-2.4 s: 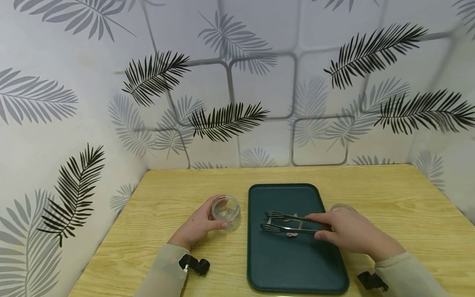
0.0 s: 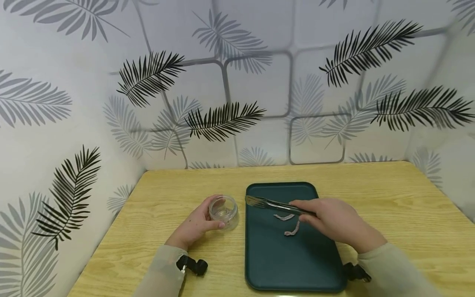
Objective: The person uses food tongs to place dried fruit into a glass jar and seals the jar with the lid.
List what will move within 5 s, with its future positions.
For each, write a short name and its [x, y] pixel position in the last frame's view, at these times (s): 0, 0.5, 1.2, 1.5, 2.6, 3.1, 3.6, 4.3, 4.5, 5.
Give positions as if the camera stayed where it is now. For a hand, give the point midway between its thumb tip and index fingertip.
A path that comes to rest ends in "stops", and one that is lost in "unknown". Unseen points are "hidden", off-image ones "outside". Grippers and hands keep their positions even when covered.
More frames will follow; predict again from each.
metal food tongs: [288, 208] [265, 199] [261, 201] [264, 202] [310, 210] [318, 214] [319, 211] [320, 211] [320, 210] [317, 208]
curved dried fruit strip: [284, 218] [284, 218] [284, 218] [284, 218] [284, 218] [284, 218] [284, 212] [284, 206] [283, 205] [280, 205]
right hand: [292, 207] [271, 200] [265, 201] [268, 200] [311, 208] [319, 211] [319, 210] stops

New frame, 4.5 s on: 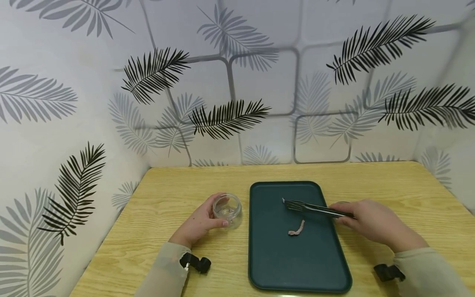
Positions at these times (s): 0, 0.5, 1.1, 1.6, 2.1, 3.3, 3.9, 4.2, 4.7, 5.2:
metal food tongs: [325, 210] [322, 208] [303, 202] [279, 197] [264, 201] [278, 203] [314, 212] [329, 224] [332, 226] [331, 222]
curved dried fruit strip: [288, 205] [285, 204] [263, 199] [240, 196] [226, 201] hidden hidden hidden hidden hidden
hooked dried fruit strip: [298, 231] [298, 231] [298, 231] [298, 231] [298, 231] [298, 231] [298, 231] [298, 231] [299, 228] [295, 221]
right hand: [325, 209] [324, 207] [306, 201] [286, 198] [271, 199] [282, 201] [316, 209] [328, 220] [332, 223] [332, 220]

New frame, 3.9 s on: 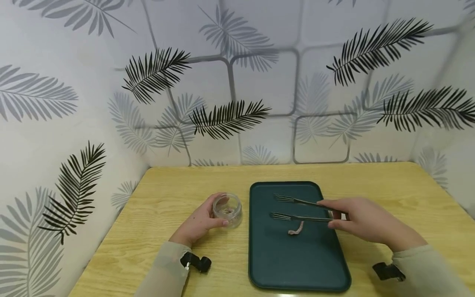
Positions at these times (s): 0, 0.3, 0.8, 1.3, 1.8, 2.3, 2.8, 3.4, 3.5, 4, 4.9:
metal food tongs: [314, 211] [328, 224] [331, 226] [331, 222] [328, 217] [315, 211] [294, 203] [272, 200] [269, 200] [263, 203] [269, 200]
hooked dried fruit strip: [297, 231] [297, 231] [298, 227] [295, 220] [291, 214] [278, 208] [257, 199] [235, 199] [232, 199] [227, 201] hidden
right hand: [315, 209] [327, 219] [331, 223] [332, 219] [329, 215] [318, 209] [299, 202] [278, 199] [275, 199] [269, 200] [273, 199]

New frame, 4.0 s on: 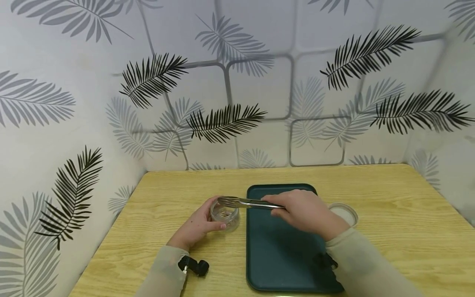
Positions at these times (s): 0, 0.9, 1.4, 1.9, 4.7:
metal food tongs: [260, 205] [266, 203] [288, 200] [321, 197] [381, 211]
right hand: [266, 202] [270, 201] [291, 199] [320, 195] [343, 211]

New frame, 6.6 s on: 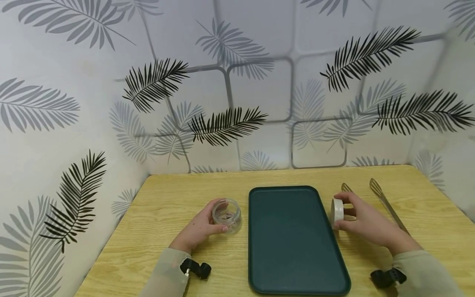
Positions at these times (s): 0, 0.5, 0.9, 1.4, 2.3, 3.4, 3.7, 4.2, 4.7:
white round jar lid: [337, 214] [316, 205] [271, 208] [243, 210] [237, 216] [236, 220] [238, 218] [236, 221] [237, 214]
left hand: [230, 207] [231, 209] [232, 208] [234, 207] [238, 209] [236, 209] [238, 211] stops
right hand: [326, 203] [305, 198] [264, 201] [239, 203] [235, 210] [235, 214] [235, 212] [235, 215] [234, 208]

